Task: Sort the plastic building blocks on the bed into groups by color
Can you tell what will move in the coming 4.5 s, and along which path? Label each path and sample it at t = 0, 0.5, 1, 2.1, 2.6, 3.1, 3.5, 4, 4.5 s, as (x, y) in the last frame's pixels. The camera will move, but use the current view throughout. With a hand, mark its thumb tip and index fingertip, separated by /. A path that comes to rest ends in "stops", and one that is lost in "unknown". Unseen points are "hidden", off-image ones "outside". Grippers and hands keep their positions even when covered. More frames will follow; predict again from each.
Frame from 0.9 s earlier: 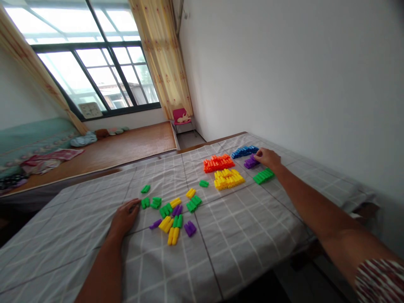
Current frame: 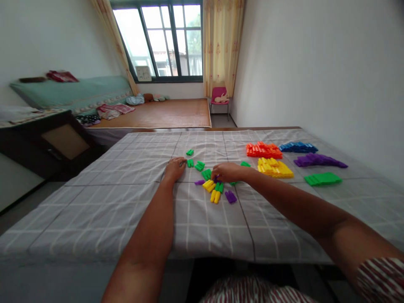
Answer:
purple block: (216, 178) (230, 163) (346, 147) hidden hidden hidden hidden hidden hidden
purple block: (199, 182) (199, 182) (199, 182) (199, 182) (199, 182) (195, 176) (301, 132) (337, 154) hidden
right hand: (220, 178)/(214, 181) (230, 170)/(227, 163) (346, 144)/(349, 148) (355, 154)/(353, 153) (234, 171)/(228, 171) (198, 180)/(195, 179) (296, 134)/(297, 131) (338, 157)/(339, 157) (319, 140)/(315, 138)

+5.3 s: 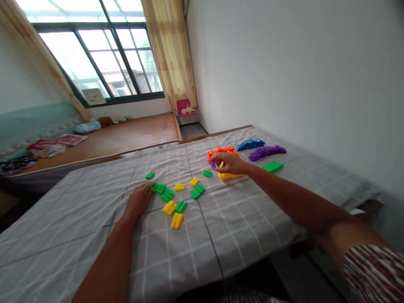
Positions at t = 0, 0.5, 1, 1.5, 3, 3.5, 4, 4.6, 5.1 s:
green block: (198, 191) (198, 191) (198, 191) (199, 193) (285, 160) (290, 168) (283, 175) stops
left hand: (152, 188)/(156, 183) (153, 188)/(155, 183) (158, 188)/(158, 183) (153, 189)/(157, 182) (269, 171)/(270, 163) (281, 181)/(282, 174) (284, 181)/(281, 179) (157, 190)/(164, 185) (162, 190)/(166, 185)

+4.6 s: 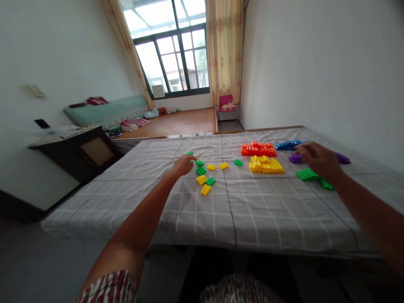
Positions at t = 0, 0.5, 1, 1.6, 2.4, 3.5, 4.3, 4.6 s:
green block: (210, 182) (209, 180) (217, 175) (228, 168) (338, 179) (336, 178) hidden hidden
green block: (199, 164) (197, 164) (196, 168) (194, 158) (314, 163) hidden hidden hidden
left hand: (192, 164)/(198, 162) (196, 165)/(200, 162) (200, 169)/(198, 166) (198, 161)/(197, 156) (315, 169)/(313, 161) (323, 182)/(325, 179) (317, 192)/(312, 190) (220, 155)/(221, 154)
right hand: (298, 152)/(294, 152) (214, 183)/(208, 179) (216, 178)/(215, 172) (233, 174)/(224, 166) (340, 185)/(331, 172) (341, 184)/(335, 171) (358, 179)/(350, 175) (348, 173)/(343, 166)

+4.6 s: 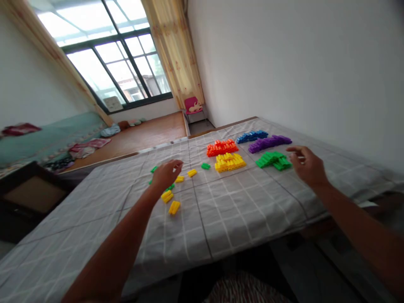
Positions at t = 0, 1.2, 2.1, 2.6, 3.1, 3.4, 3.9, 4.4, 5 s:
green block: (170, 187) (168, 188) (263, 174) (272, 167) hidden hidden hidden hidden hidden
green block: (206, 166) (206, 179) (291, 154) (290, 159) hidden hidden hidden hidden hidden
yellow block: (180, 178) (180, 178) (180, 178) (180, 178) (180, 178) (180, 178) (180, 178) (183, 179) (227, 161)
yellow block: (193, 173) (193, 173) (193, 173) (193, 173) (193, 173) (192, 173) (192, 174) (204, 173) (237, 157)
left hand: (182, 167)/(184, 165) (167, 192)/(172, 184) (259, 179)/(261, 171) (271, 174)/(271, 168) (268, 178)/(267, 174) (198, 173)/(201, 171) (170, 185)/(179, 181) (182, 183)/(184, 177) (229, 164)/(228, 158)
right hand: (289, 155)/(285, 149) (209, 179)/(201, 179) (290, 158)/(291, 154) (292, 158)/(290, 158) (288, 153)/(283, 150) (229, 175)/(225, 172) (190, 178)/(192, 171) (209, 175)/(201, 169) (240, 161)/(234, 155)

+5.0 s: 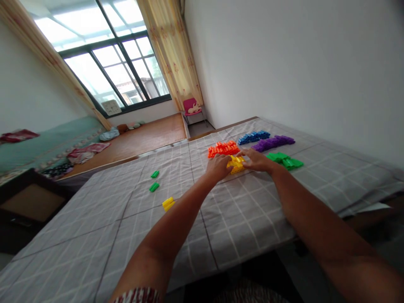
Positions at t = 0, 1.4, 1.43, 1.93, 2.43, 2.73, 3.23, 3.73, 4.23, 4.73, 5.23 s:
green block: (154, 187) (158, 186) (157, 185) (155, 186) (208, 158) (226, 155) (226, 157) (227, 158) (227, 160) (227, 160) (207, 167)
yellow block: (169, 204) (170, 205) (169, 205) (205, 162) (239, 150) (240, 152) (237, 155) hidden hidden hidden hidden
left hand: (233, 168)/(231, 161) (157, 185)/(159, 178) (158, 185)/(160, 179) (156, 193)/(160, 182) (208, 165)/(209, 156) (226, 160)/(226, 156) (227, 159)/(225, 161) (228, 160)/(227, 158) (160, 171)/(161, 168) (155, 184)/(159, 175) (152, 181)/(157, 173)
right hand: (243, 164)/(237, 158) (164, 214)/(170, 202) (164, 215)/(170, 203) (209, 168)/(202, 160) (239, 155)/(237, 148) (241, 154)/(237, 148) (241, 153)/(234, 153) (243, 152)/(236, 150) (233, 158)/(226, 156) (224, 158)/(222, 156) (204, 169)/(208, 168)

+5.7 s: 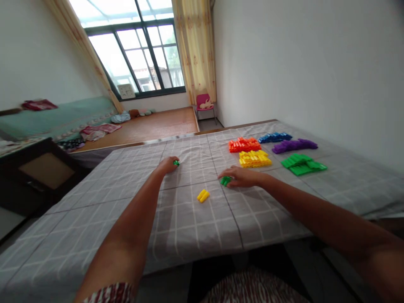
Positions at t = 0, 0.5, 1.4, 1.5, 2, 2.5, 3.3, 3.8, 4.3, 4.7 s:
green block: (225, 180) (270, 165) (317, 160) hidden hidden hidden hidden hidden hidden hidden
green block: (176, 162) (220, 148) (298, 162) hidden hidden hidden hidden hidden hidden hidden
yellow block: (203, 195) (203, 195) (203, 195) (203, 195) (203, 195) (214, 179) hidden hidden hidden hidden
row of purple blocks: (294, 146) (294, 146) (294, 146) (294, 146) (294, 146) (294, 146) (294, 146) (294, 146) (281, 148) (272, 149)
left hand: (175, 167)/(179, 162) (220, 152)/(222, 147) (305, 170)/(303, 164) (309, 172)/(308, 165) (206, 192)/(213, 182) (213, 184)/(217, 167) (223, 172)/(227, 171) (227, 165)/(229, 163) (268, 165)/(271, 161) (261, 163)/(260, 161)
right hand: (228, 186)/(219, 180) (270, 169)/(266, 163) (321, 157)/(315, 157) (323, 158)/(316, 155) (256, 170)/(251, 169) (219, 184)/(210, 179) (272, 138)/(270, 141) (310, 133)/(304, 138) unknown

